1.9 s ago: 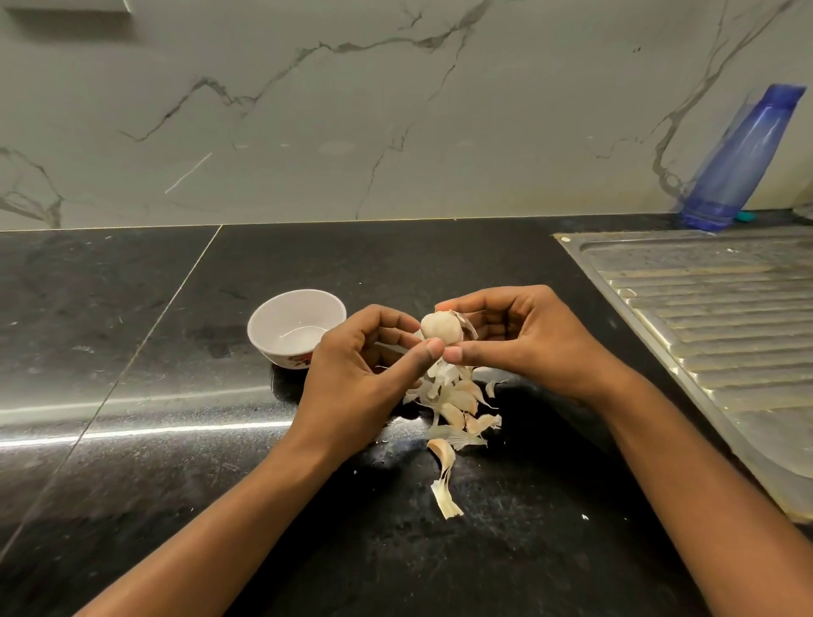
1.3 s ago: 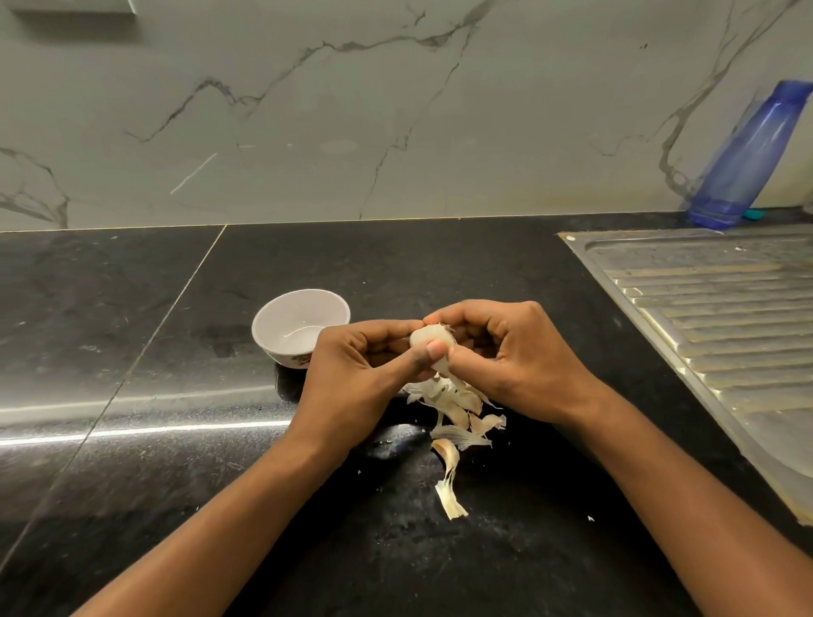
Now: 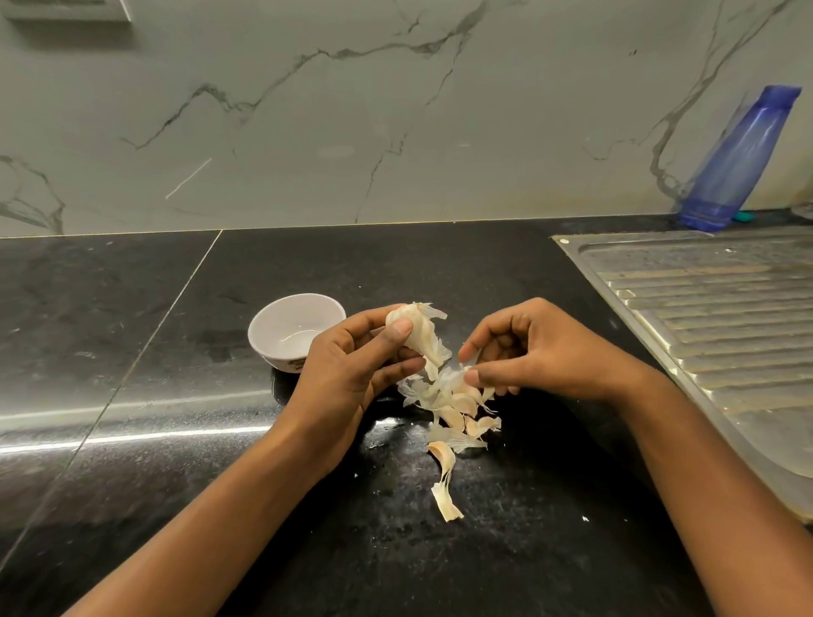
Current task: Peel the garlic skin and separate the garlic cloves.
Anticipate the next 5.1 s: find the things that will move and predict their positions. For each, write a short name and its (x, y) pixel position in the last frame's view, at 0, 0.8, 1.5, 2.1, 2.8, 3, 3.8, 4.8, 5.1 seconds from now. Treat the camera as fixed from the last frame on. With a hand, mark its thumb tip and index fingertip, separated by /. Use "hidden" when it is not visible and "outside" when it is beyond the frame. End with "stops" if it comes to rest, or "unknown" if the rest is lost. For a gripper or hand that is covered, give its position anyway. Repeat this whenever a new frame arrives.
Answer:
garlic bulb: (417, 328) (431, 345) (433, 341) (422, 343) (430, 346) (429, 340) (438, 346) (422, 341) (433, 342)
left hand: (403, 325)/(414, 315) (415, 342)/(427, 333) (414, 339)/(419, 324) (409, 330)/(420, 319) (408, 337)/(427, 329) (422, 350)/(433, 334) (417, 342)/(431, 329) (403, 331)/(415, 324) (417, 345)/(424, 333)
right hand: (470, 377)/(466, 360) (447, 357)/(435, 324) (449, 342)/(431, 314) (470, 352)/(470, 366) (440, 355)/(431, 324) (440, 352)/(429, 322) (448, 337)/(432, 319) (458, 344)/(455, 348) (438, 353)/(431, 318)

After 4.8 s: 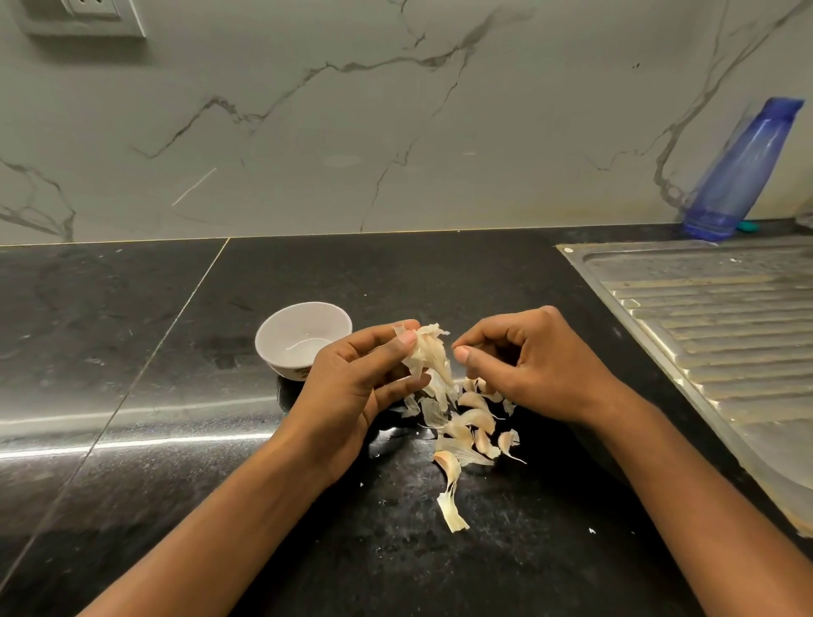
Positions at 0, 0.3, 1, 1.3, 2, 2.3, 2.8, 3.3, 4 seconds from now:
garlic bulb: (428, 350) (438, 352) (442, 348) (437, 347) (436, 339) (432, 337) (412, 336) (411, 339) (427, 343)
left hand: (409, 340)/(421, 333) (423, 354)/(429, 342) (433, 363)/(434, 338) (429, 358)/(431, 331) (422, 351)/(429, 329) (417, 340)/(430, 328) (404, 331)/(425, 330) (391, 327)/(418, 336) (411, 335)/(434, 342)
right hand: (463, 354)/(460, 357) (444, 363)/(437, 327) (444, 352)/(430, 319) (439, 364)/(424, 317) (447, 341)/(432, 319) (440, 348)/(437, 319) (457, 332)/(450, 317) (460, 383)/(473, 369) (439, 373)/(436, 341)

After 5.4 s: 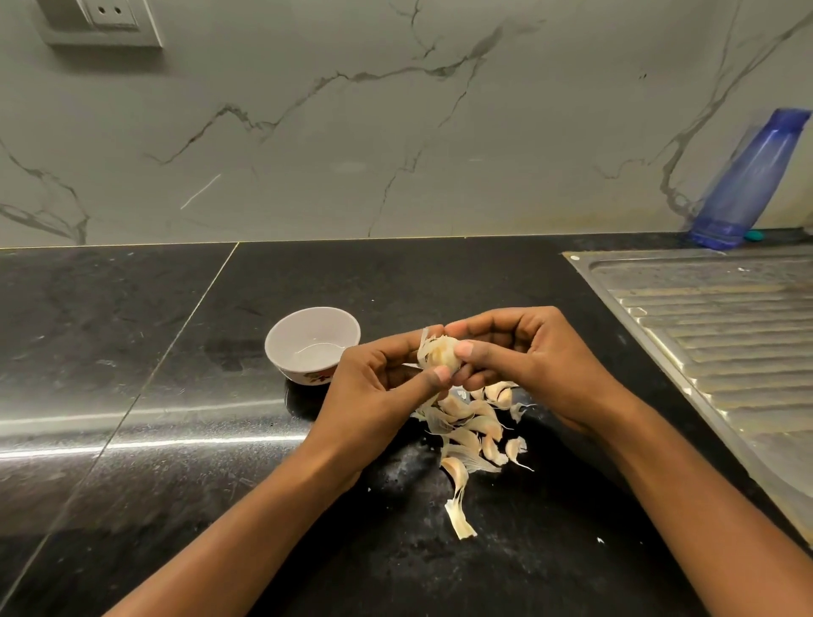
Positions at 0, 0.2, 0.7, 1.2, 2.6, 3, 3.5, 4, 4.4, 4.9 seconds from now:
left hand: (444, 375)/(445, 336) (451, 382)/(451, 348) (451, 379)/(458, 346) (441, 375)/(436, 335) (438, 370)/(437, 329) (444, 376)/(434, 335) (452, 384)/(449, 340) (447, 386)/(440, 338) (430, 373)/(430, 327) (435, 365)/(444, 324)
right hand: (466, 352)/(451, 333) (468, 362)/(455, 347) (475, 355)/(464, 348) (474, 366)/(480, 373) (475, 353)/(469, 349) (475, 377)/(483, 381) (452, 377)/(445, 365) (466, 364)/(451, 358) (473, 373)/(481, 372) (455, 359)/(449, 354)

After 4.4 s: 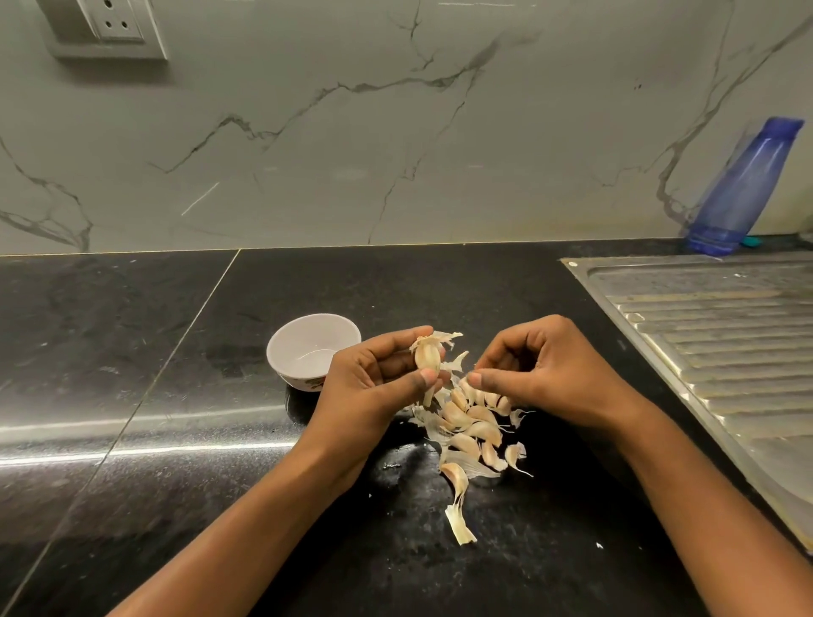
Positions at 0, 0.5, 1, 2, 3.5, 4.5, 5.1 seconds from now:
garlic bulb: (429, 354) (444, 351) (448, 362) (477, 332) (440, 362) stops
left hand: (430, 379)/(430, 334) (435, 371)/(444, 331) (437, 373)/(440, 355) (440, 380)/(439, 370) (434, 371)/(441, 364) (432, 370)/(438, 366) (424, 360)/(440, 357)
right hand: (472, 379)/(481, 378) (454, 366)/(449, 360) (460, 373)/(448, 370) (488, 338)/(481, 343) (454, 365)/(448, 361) (451, 376)/(446, 368) (467, 360)/(455, 353)

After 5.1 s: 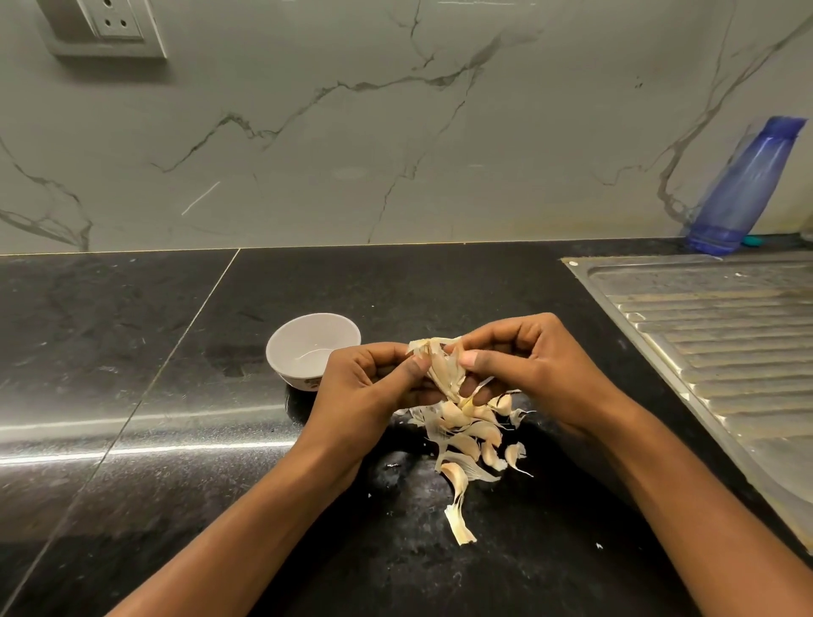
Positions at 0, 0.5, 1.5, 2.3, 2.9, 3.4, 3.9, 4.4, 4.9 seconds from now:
left hand: (424, 359)/(440, 356) (423, 360)/(435, 361) (433, 366)/(446, 369) (434, 367)/(440, 372) (422, 366)/(424, 377) (418, 360)/(429, 364) (430, 363)/(447, 361) (435, 369)/(453, 366) (432, 371)/(447, 370)
right hand: (468, 359)/(455, 352) (469, 353)/(472, 374) (451, 375)/(442, 370) (448, 393)/(448, 375) (451, 368)/(435, 377) (474, 351)/(485, 369) (440, 378)/(443, 376) (452, 383)/(453, 386) (452, 379)/(444, 392)

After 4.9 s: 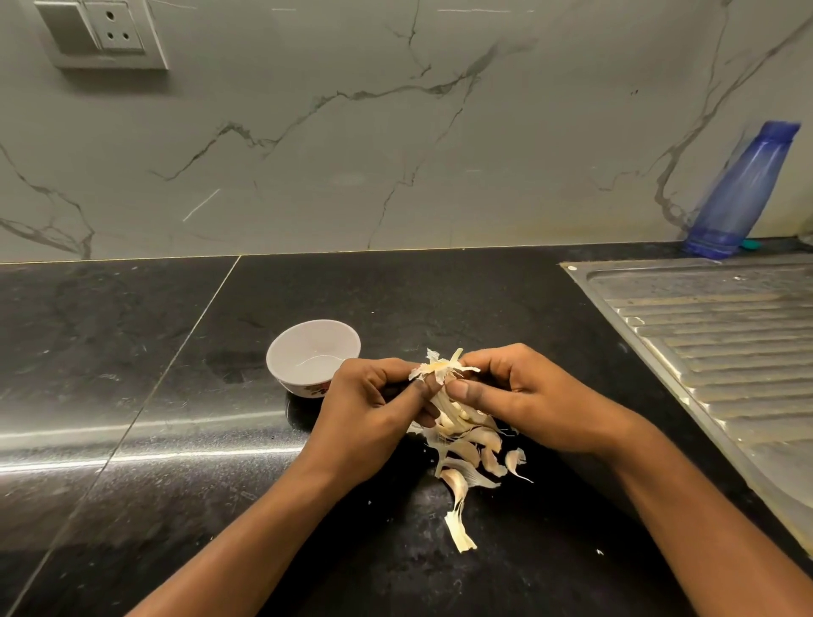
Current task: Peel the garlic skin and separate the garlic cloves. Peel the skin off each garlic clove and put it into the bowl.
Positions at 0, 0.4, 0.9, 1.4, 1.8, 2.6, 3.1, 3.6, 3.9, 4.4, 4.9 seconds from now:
garlic bulb: (443, 371) (432, 369) (432, 367) (421, 363) (417, 365) (233, 455) (184, 480) stops
small garlic clove: hidden hidden hidden (460, 363) (466, 361) (452, 387) (434, 388) (425, 394) (416, 400) (413, 392) (417, 378)
left hand: (431, 377)/(446, 376) (421, 370)/(433, 372) (427, 372)/(441, 375) (418, 364)/(432, 374) (415, 369)/(418, 370) (238, 446)/(221, 467) (285, 387)/(293, 390) (406, 396)/(407, 380) (403, 408)/(405, 396) (398, 399)/(403, 391) (400, 383)/(410, 382)
right hand: (450, 385)/(443, 398) (464, 368)/(461, 393) (452, 386)/(455, 379) (466, 366)/(461, 379) (468, 374)/(480, 375) (452, 398)/(464, 399) (438, 402)/(442, 394) (426, 405)/(430, 396) (423, 411)/(426, 398) (425, 397)/(413, 388) (429, 382)/(420, 377)

